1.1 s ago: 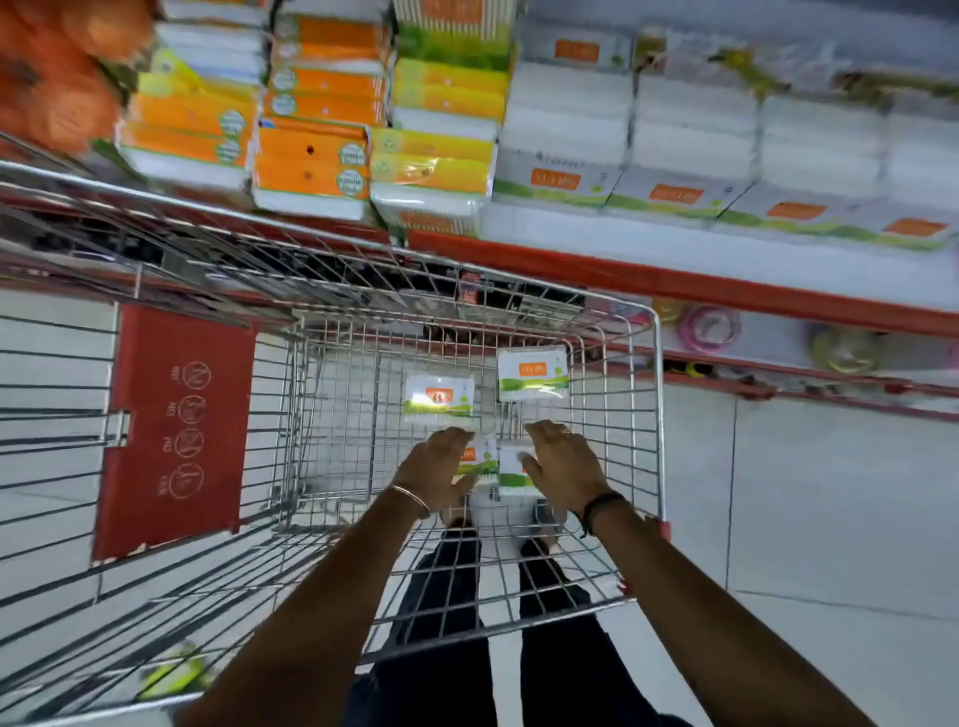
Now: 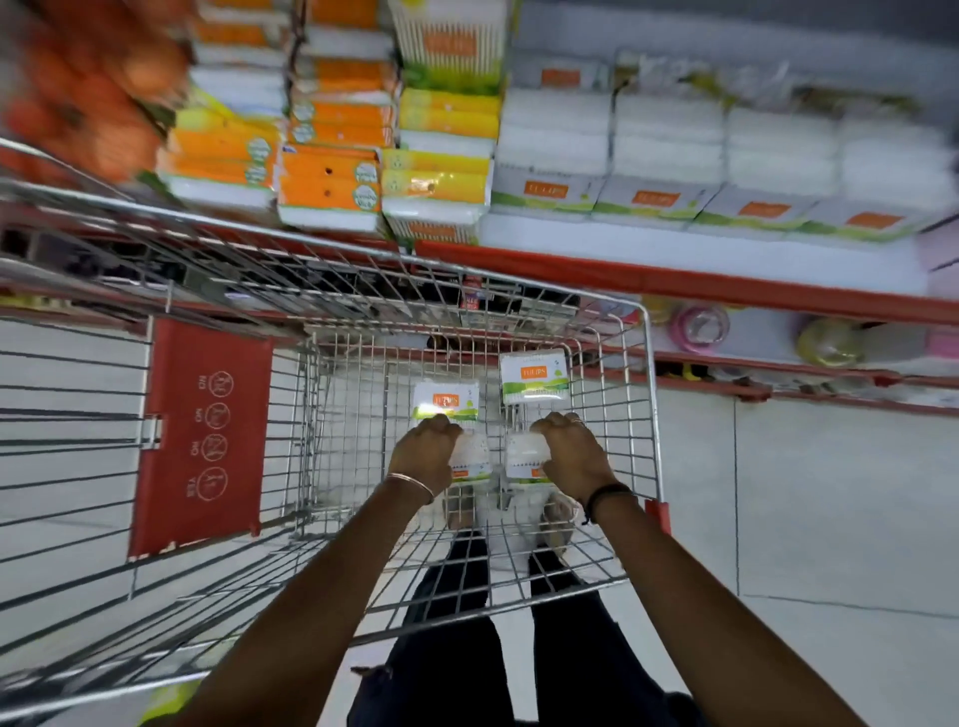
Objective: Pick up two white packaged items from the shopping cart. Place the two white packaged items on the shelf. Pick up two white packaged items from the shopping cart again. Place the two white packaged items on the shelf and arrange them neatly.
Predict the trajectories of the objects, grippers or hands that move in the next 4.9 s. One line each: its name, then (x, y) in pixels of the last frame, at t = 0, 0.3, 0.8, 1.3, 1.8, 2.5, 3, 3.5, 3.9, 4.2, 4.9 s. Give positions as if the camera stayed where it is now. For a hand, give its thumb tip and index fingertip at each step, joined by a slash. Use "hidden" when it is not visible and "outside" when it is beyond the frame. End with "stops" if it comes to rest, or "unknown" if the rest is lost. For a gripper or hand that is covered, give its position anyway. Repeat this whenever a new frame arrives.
white cotton bud pack with orange label: (465, 456) (479, 395) (569, 221) (573, 210) (545, 204) stops
white cotton bud pack with orange label: (530, 457) (560, 399) (674, 238) (649, 213) (664, 215) stops
white cotton bud pack with orange label: (445, 402) (445, 402) (445, 402) (445, 402) (445, 402) (445, 402) (451, 418) (475, 362) (635, 286) (812, 231) (866, 220)
white cotton bud pack with orange label: (533, 376) (533, 376) (533, 376) (533, 376) (533, 376) (533, 376) (524, 411) (566, 367) (764, 287) (938, 237) (930, 236)
left hand: (443, 466)/(457, 428) (447, 407)/(463, 364) (522, 232)/(554, 159) (522, 218)/(564, 166) (524, 294)/(535, 277) (445, 421)/(445, 367) (435, 425)/(435, 398) (452, 381)/(458, 330) (596, 302)/(628, 219) (773, 253)/(814, 159) (827, 230)/(869, 164)
right hand: (553, 464)/(532, 426) (576, 417)/(566, 361) (702, 254)/(695, 182) (688, 236)/(663, 178) (604, 291)/(604, 272) (545, 386)/(529, 346) (539, 420)/(532, 383) (584, 393)/(571, 336) (792, 313)/(795, 224) outside (958, 263)/outside

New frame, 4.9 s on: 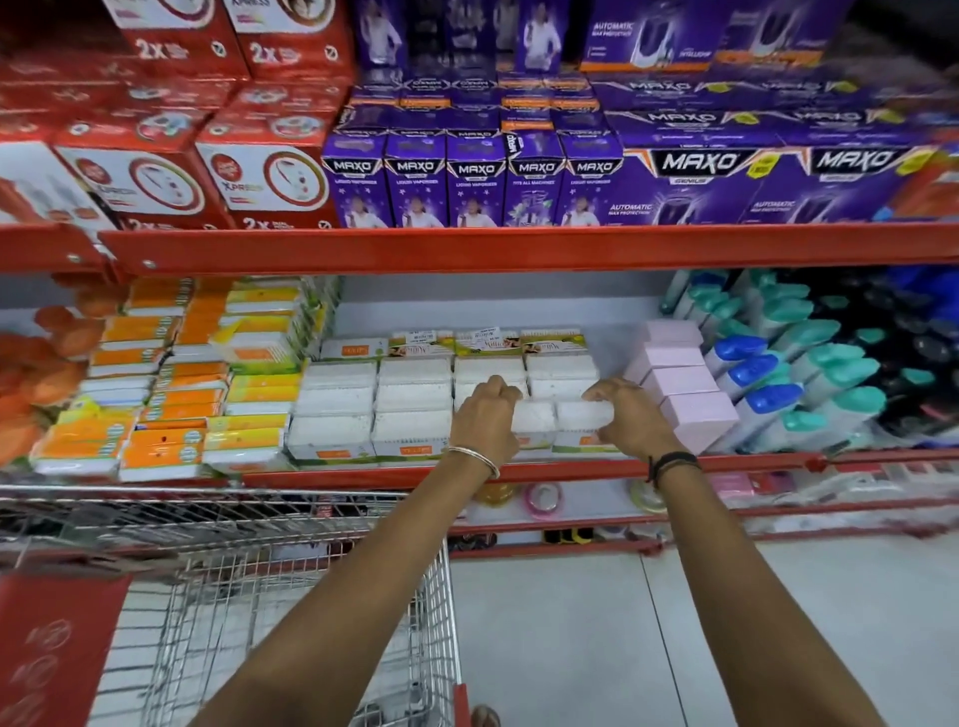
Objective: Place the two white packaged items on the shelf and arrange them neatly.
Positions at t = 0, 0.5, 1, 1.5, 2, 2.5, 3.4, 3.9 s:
white cotton bud pack with orange label: (524, 424) (508, 430) (500, 432) stops
white cotton bud pack with orange label: (584, 424) (571, 429) stops
left hand: (504, 434)/(517, 391) (480, 445)/(505, 415) (463, 452)/(493, 431) (503, 441)/(501, 419) (456, 428)/(476, 446) (382, 463)/(410, 476) (372, 394)/(359, 375) (401, 409)/(394, 373)
right hand: (599, 441)/(588, 398) (593, 433)/(575, 411) (583, 432)/(567, 420) (570, 423)/(571, 404) (617, 415)/(569, 434) (557, 435)/(511, 458) (427, 399)/(444, 386) (431, 402)/(446, 374)

